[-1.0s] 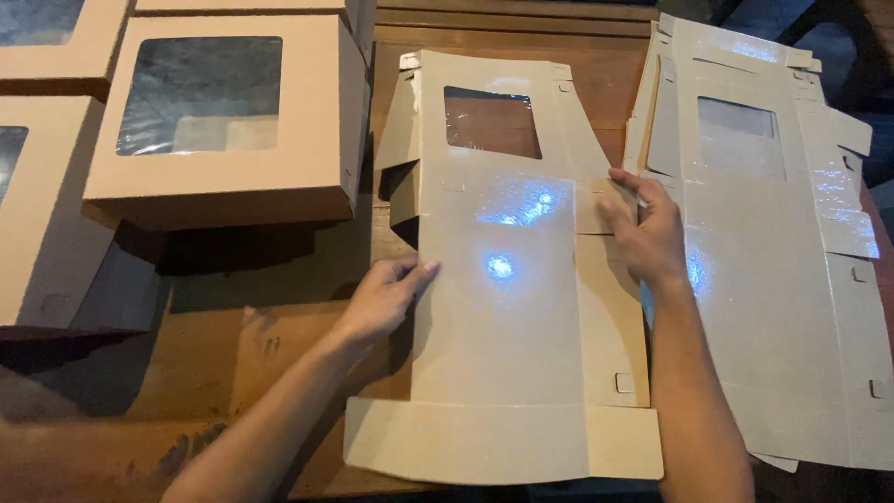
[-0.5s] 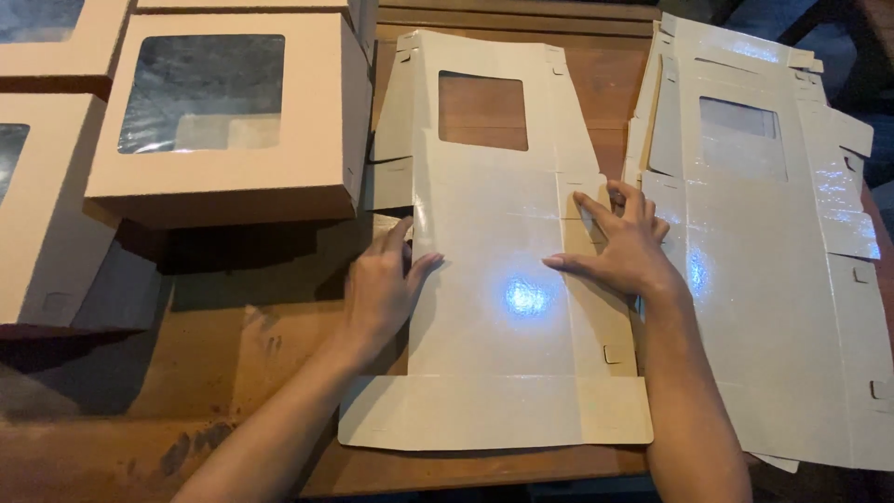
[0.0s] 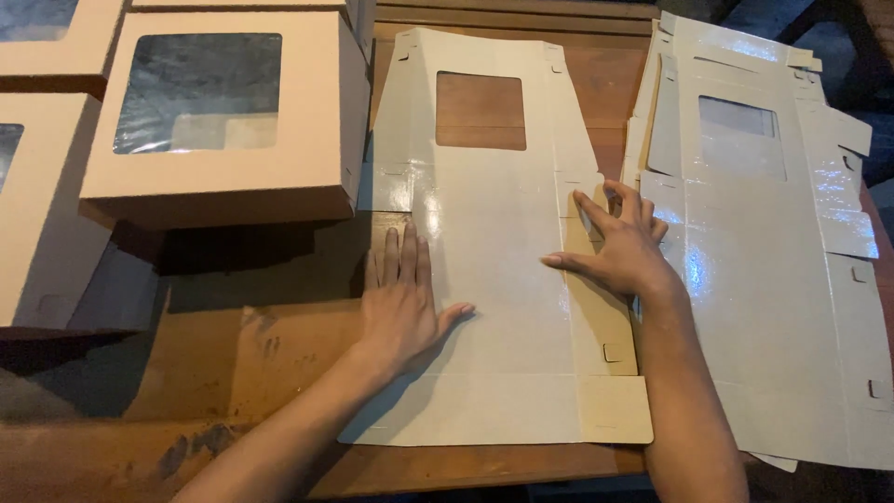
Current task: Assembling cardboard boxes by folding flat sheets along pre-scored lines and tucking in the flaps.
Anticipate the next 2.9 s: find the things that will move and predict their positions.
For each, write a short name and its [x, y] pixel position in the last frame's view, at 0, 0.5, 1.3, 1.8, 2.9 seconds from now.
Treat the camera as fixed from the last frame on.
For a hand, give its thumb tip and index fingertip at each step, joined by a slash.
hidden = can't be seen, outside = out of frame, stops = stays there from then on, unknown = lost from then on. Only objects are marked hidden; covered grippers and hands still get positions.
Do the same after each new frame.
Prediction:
left hand: [470, 303]/[423, 240] [474, 309]/[427, 241] [472, 292]/[426, 234] [471, 284]/[425, 228] [475, 335]/[428, 250]

